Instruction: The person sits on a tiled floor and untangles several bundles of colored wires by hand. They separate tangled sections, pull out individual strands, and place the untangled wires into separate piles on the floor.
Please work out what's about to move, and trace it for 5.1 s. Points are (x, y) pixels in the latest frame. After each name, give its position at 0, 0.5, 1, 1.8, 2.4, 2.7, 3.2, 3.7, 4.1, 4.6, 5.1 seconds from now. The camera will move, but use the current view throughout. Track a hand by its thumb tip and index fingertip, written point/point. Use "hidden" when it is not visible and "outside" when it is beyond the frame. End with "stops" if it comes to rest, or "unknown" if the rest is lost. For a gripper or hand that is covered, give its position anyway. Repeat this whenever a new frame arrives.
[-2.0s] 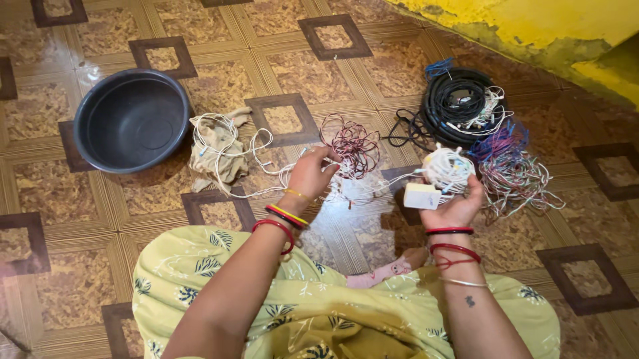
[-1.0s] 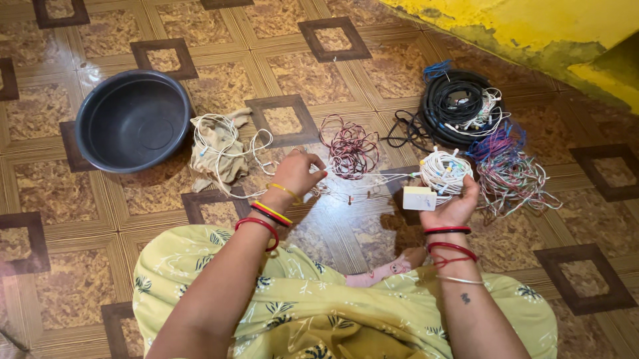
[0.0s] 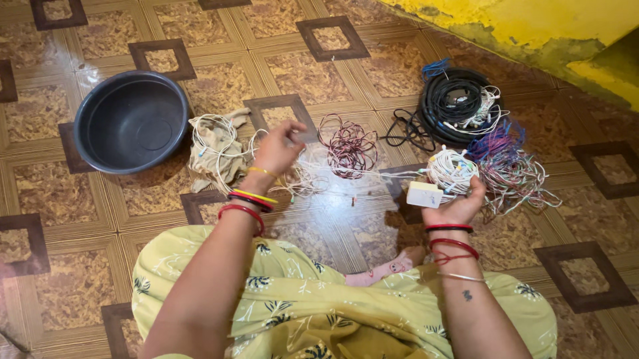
white string lights bundle with controller box: (448, 175) (435, 174) (429, 185) (379, 195) (415, 174) (413, 177) (386, 198) (368, 200) (370, 190) (398, 173) (426, 164)
left hand: (303, 145)/(302, 129) (224, 78)/(224, 71) (383, 199)/(384, 153) (327, 102)/(333, 98) (228, 122)/(228, 120) (302, 176)/(303, 141) (367, 164)/(362, 169) (363, 148)/(358, 144) (366, 137)/(366, 133) (336, 166)/(333, 157) (260, 131)/(254, 133)
right hand: (476, 175)/(457, 159) (465, 173)/(436, 157) (452, 169)/(421, 156) (395, 190)/(381, 191) (440, 172)/(417, 165) (440, 175)/(414, 167) (409, 186)/(387, 185) (374, 218)/(370, 185) (364, 214)/(374, 175) (394, 183)/(397, 166) (452, 162)/(425, 151)

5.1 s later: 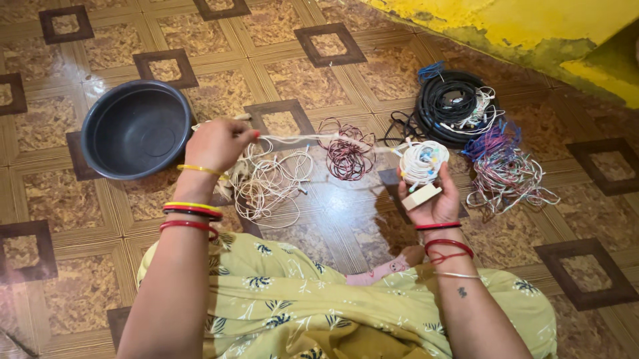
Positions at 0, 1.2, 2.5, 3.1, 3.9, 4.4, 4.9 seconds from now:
white string lights bundle with controller box: (421, 165) (398, 174) (375, 208) (397, 176) (382, 207) (375, 211) (399, 175)
left hand: (258, 135)/(252, 138) (348, 155)/(342, 168) (373, 163)/(372, 159) (345, 152)/(329, 158) (361, 175)/(365, 171) (355, 174)/(344, 196) (310, 160)/(305, 167)
right hand: (447, 162)/(421, 152) (415, 170)/(398, 167) (389, 210)/(369, 198) (418, 168)/(400, 166) (400, 189)/(381, 189) (387, 196)/(368, 198) (424, 166)/(404, 166)

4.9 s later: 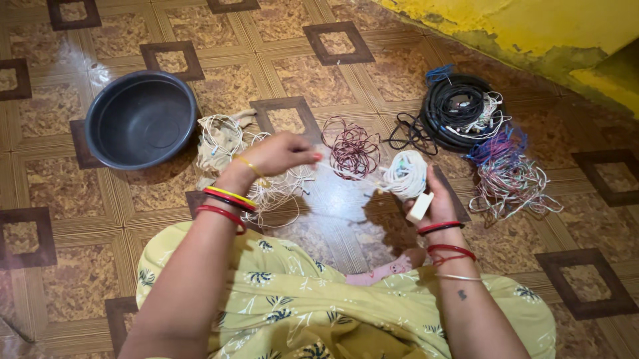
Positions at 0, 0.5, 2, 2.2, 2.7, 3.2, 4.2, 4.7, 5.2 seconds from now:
white string lights bundle with controller box: (405, 176) (392, 198) (368, 213) (370, 213) (368, 213) (370, 214) (370, 207) (381, 187) (384, 182)
left hand: (318, 157)/(312, 164) (235, 104)/(236, 114) (348, 154)/(344, 152) (308, 118)/(308, 119) (233, 137)/(231, 142) (354, 227)/(365, 205) (349, 234)/(346, 230) (340, 201)/(340, 184) (359, 180)/(359, 179)
right hand: (431, 168)/(410, 167) (412, 183)/(389, 179) (406, 178)/(400, 174) (415, 176)/(410, 173) (421, 176)/(415, 174) (410, 186)/(407, 183) (379, 206)/(379, 198) (398, 186)/(391, 190) (399, 184)/(391, 182)

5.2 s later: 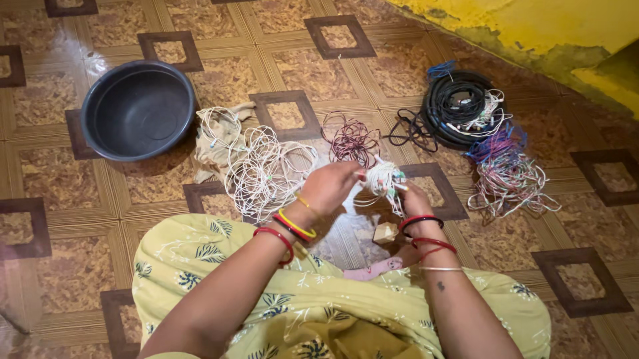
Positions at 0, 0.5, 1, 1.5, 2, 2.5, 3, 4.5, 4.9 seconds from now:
white string lights bundle with controller box: (383, 181) (404, 177) (418, 172) (416, 172) (375, 194) (416, 166) (406, 173) (413, 171) (408, 173)
left hand: (359, 178)/(360, 178) (348, 209)/(352, 203) (353, 198)/(351, 164) (378, 196)/(376, 171) (328, 113)/(336, 128) (234, 100)/(248, 100) (175, 117)/(191, 112) (339, 159)/(340, 156) (328, 127)/(331, 124)
right hand: (398, 183)/(390, 181) (416, 178)/(409, 184) (416, 177)/(402, 177) (411, 174)/(387, 177) (390, 196)/(383, 186) (420, 173)/(408, 178) (429, 177)/(425, 169) (439, 173)/(431, 176) (432, 173)/(416, 171)

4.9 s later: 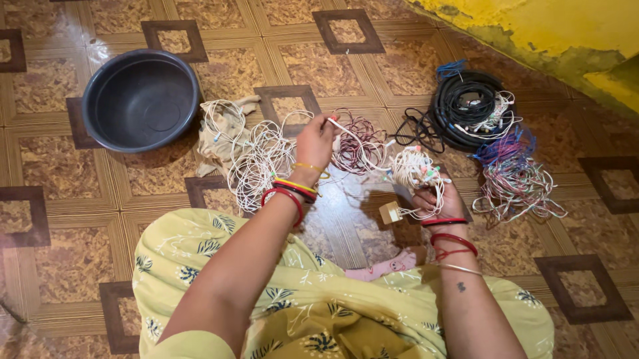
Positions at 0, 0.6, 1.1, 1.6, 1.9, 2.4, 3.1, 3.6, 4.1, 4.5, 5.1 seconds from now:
white string lights bundle with controller box: (412, 170) (420, 161) (417, 169) (421, 173) (427, 177) (429, 187) (429, 169) (433, 162) (419, 176) (402, 174) (432, 166)
left hand: (333, 121)/(336, 118) (320, 145)/(321, 157) (329, 199)/(338, 190) (370, 204)/(373, 198) (352, 178)/(357, 177) (345, 192)/(347, 180) (363, 162)/(364, 166) (324, 142)/(335, 141) (366, 161)/(361, 103) (323, 122)/(330, 101) (285, 151)/(277, 146)
right hand: (437, 171)/(421, 168) (442, 172)/(435, 175) (440, 171)/(429, 176) (448, 171)/(435, 175) (452, 168)/(436, 163) (452, 168)/(438, 167) (452, 167)/(441, 168) (455, 171)/(444, 172) (439, 165)/(427, 160) (433, 173)/(420, 168) (456, 176)/(453, 164)

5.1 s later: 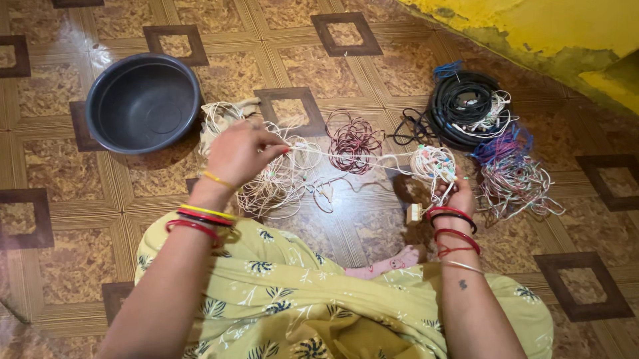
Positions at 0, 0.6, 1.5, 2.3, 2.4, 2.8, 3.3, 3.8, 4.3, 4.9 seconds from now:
white string lights bundle with controller box: (432, 166) (431, 167) (426, 180) (416, 189) (412, 188) (430, 196) (427, 186) (418, 193) (426, 190) (415, 192)
left hand: (286, 151)/(277, 146) (265, 208)/(260, 202) (295, 237)/(295, 228) (336, 191)/(333, 180) (330, 188)/(329, 179) (323, 189)/(317, 181) (340, 163)/(338, 159) (376, 190)/(372, 198) (376, 193)/(373, 198) (364, 171)/(370, 180)
right hand: (457, 175)/(453, 163) (457, 175)/(454, 173) (457, 179)/(452, 171) (444, 178)/(461, 171) (428, 175)/(439, 161) (374, 195)/(376, 194) (386, 199)/(384, 194) (400, 178)/(398, 172) (386, 197)/(382, 173) (393, 185)/(397, 165)

